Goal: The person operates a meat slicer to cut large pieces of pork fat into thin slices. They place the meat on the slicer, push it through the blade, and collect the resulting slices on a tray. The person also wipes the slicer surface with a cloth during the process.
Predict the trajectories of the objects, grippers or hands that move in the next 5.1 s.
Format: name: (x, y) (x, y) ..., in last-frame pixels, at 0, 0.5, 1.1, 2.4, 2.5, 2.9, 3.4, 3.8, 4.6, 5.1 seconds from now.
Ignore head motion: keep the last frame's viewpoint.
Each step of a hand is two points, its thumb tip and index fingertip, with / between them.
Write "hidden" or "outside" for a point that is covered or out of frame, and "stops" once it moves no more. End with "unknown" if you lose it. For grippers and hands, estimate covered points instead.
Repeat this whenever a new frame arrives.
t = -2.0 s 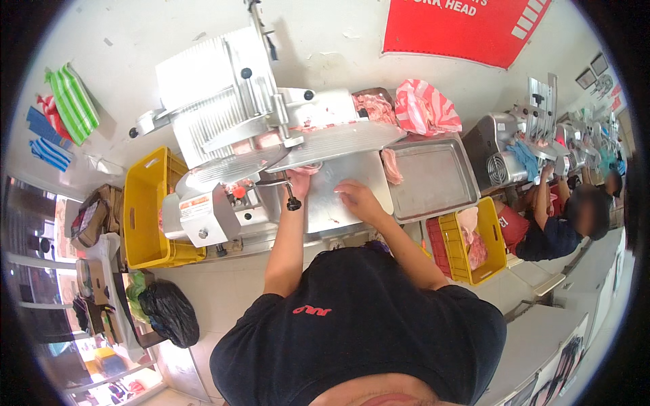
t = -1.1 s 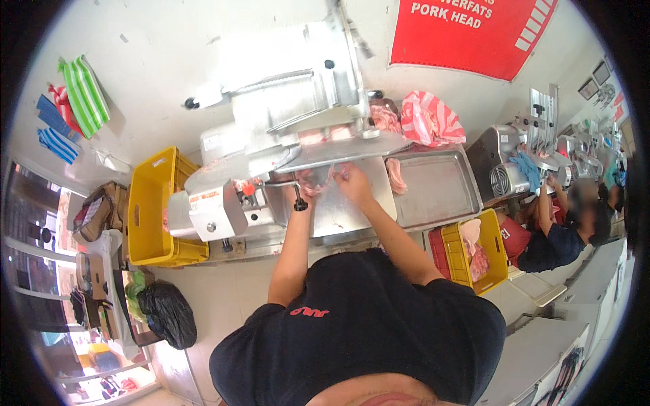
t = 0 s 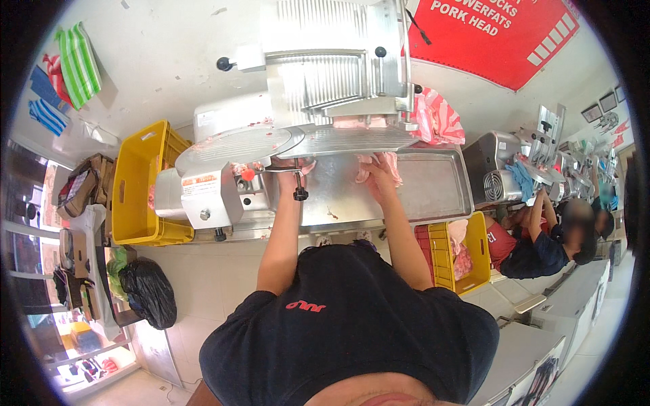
bunch of thin pork slices: (304, 166) (307, 161) (333, 177) (338, 185) (339, 187) (357, 195) (379, 193) (409, 197) (419, 127) hidden
left hand: (282, 155)/(294, 147) (284, 147)/(296, 137) (325, 164)/(330, 164) (344, 184)/(345, 183) (344, 185)/(344, 185) (355, 180)/(359, 179) (375, 184)/(384, 178) (408, 179)/(407, 171) (349, 215)/(348, 209) (332, 228)/(333, 223)
right hand: (363, 166)/(368, 148) (375, 174)/(368, 167) (353, 166)/(344, 165) (351, 179)/(350, 170) (354, 182)/(352, 176) (386, 173)/(383, 169) (397, 204)/(391, 192) (414, 208)/(406, 201) (422, 131)/(418, 120) (408, 177)/(410, 172)

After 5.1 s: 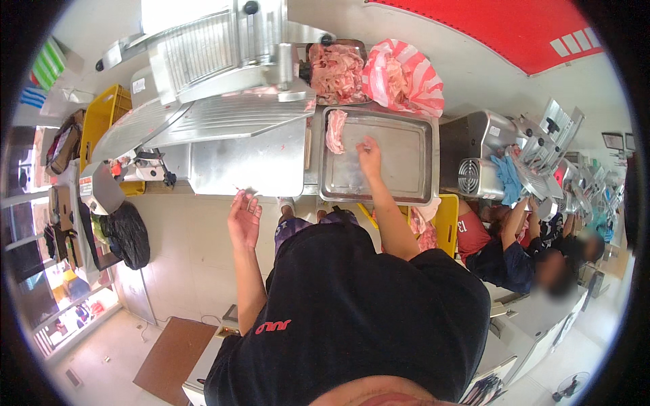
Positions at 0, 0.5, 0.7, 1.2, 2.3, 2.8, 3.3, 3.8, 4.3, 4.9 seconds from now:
small pork fat scraps: hidden hidden hidden hidden hidden (255, 148) (293, 166) (539, 53) hidden hidden
left hand: (238, 198)/(242, 192) (246, 151)/(248, 146) (223, 144)/(225, 142) (195, 108)/(199, 102) (204, 170)/(205, 167) (211, 167)/(219, 160) (273, 145)/(282, 133) (250, 172)/(252, 168) (218, 191)/(220, 188) (192, 115)/(197, 110)
right hand: (359, 143)/(364, 137) (331, 135)/(328, 127) (314, 136)/(312, 124) (329, 137)/(330, 128) (234, 113)/(223, 107) (260, 153)/(258, 144) (293, 172)/(292, 160) (525, 65)/(541, 63) (368, 131)/(373, 113) (322, 128)/(327, 115)

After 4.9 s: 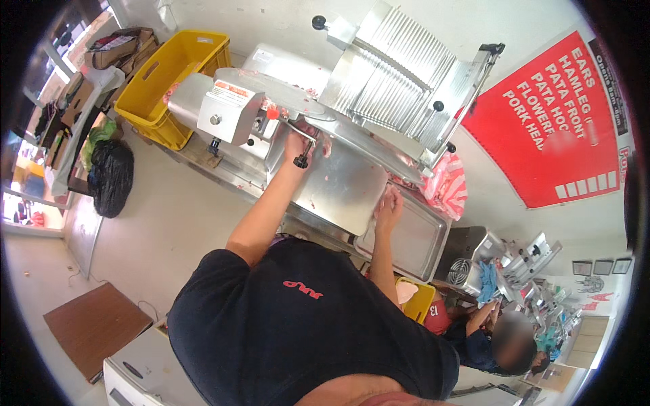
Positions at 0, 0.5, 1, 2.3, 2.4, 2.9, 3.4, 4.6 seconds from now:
left hand: (300, 121)/(305, 120) (321, 92)/(339, 92) (307, 119)/(330, 124) (300, 115)/(327, 119) (298, 118)/(325, 121) (315, 111)/(338, 111) (317, 118)/(335, 117) (311, 129)/(321, 124)
right hand: (386, 196)/(393, 187) (365, 212)/(377, 197) (367, 209)/(371, 198) stops

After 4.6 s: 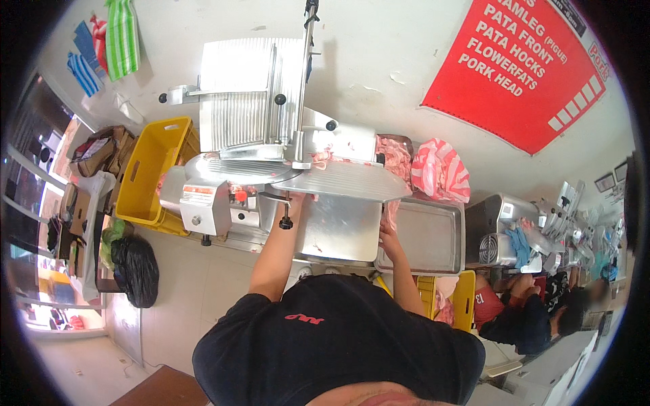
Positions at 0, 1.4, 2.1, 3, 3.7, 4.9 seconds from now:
small pork fat scrap: hidden (390, 221) (452, 164) hidden hidden hidden
left hand: (292, 179)/(299, 171) (379, 229)/(370, 217) (335, 241)/(340, 234) (242, 258)/(249, 252) (199, 267)/(203, 262) (218, 257)/(221, 253)
right hand: (377, 231)/(376, 220) (397, 227)/(394, 218) (454, 176)/(458, 158) (297, 176)/(304, 165) (298, 176)/(300, 169) (300, 174)/(311, 165)

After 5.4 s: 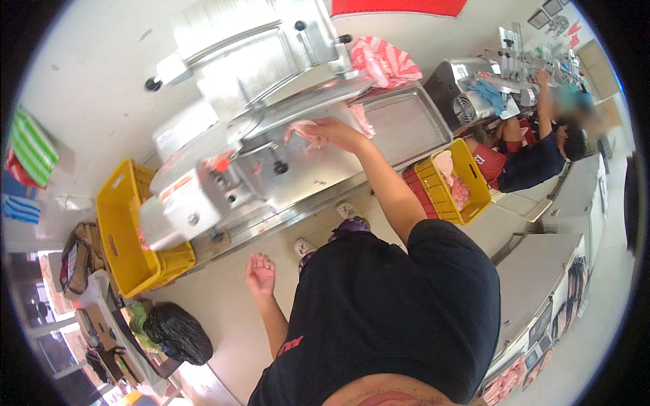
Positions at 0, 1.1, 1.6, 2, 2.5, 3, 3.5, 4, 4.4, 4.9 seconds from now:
thin pork strip: (304, 132) (438, 73) (435, 30) (375, 63) hidden hidden hidden hidden hidden hidden
ribbed slicer meat clamp with black knob: (259, 69) (259, 69) (259, 69) (259, 69) (259, 69) (259, 69) (272, 66) (282, 34) (278, 45) (286, 58)
left hand: (250, 260)/(253, 255) (354, 197)/(353, 200) (338, 216)/(334, 213) (342, 234)/(339, 231) (333, 225)/(328, 223) (333, 76)/(330, 65) (282, 35)/(292, 38) (272, 1)/outside (270, 4)/(288, 1) (275, 16)/(292, 15)
right hand: (309, 128)/(303, 134) (448, 59)/(438, 66) (440, 23)/(431, 22) (379, 69)/(383, 66) (394, 58)/(394, 53) (352, 25)/(345, 19) (362, 47)/(354, 43) (312, 85)/(301, 89) (306, 87)/(311, 84) (360, 90)/(339, 85)

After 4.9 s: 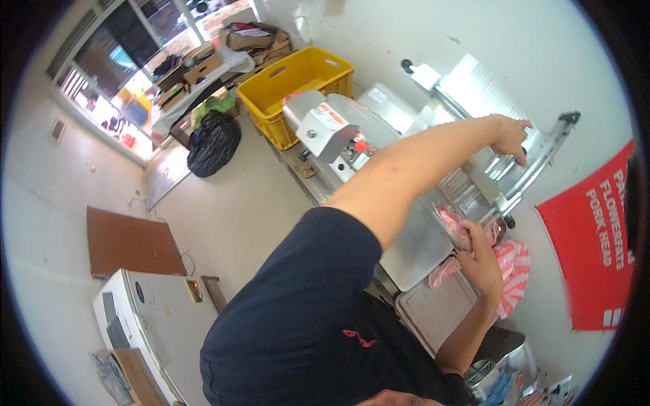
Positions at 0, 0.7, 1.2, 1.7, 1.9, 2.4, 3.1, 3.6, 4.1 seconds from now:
flat pork end piece: (453, 225) (546, 243) (516, 223) hidden hidden hidden hidden hidden hidden
ribbed slicer meat clamp with black knob: (477, 173) (459, 154) (466, 154) stops
left hand: (510, 144)/(518, 159) (486, 160)/(493, 168) (471, 143)/(471, 129) (259, 142)/(263, 135) (216, 213)/(219, 211) (209, 236)/(211, 235) (212, 255)/(213, 256) (209, 216)/(211, 216) (221, 236)/(223, 238)
right hand: (466, 248)/(464, 228) (568, 240)/(572, 225) (523, 228)/(533, 222) (446, 293)/(446, 293) (372, 280)/(369, 279) (274, 212)/(274, 207) (309, 106)/(313, 100) (312, 113)/(312, 109) (319, 107)/(320, 107)

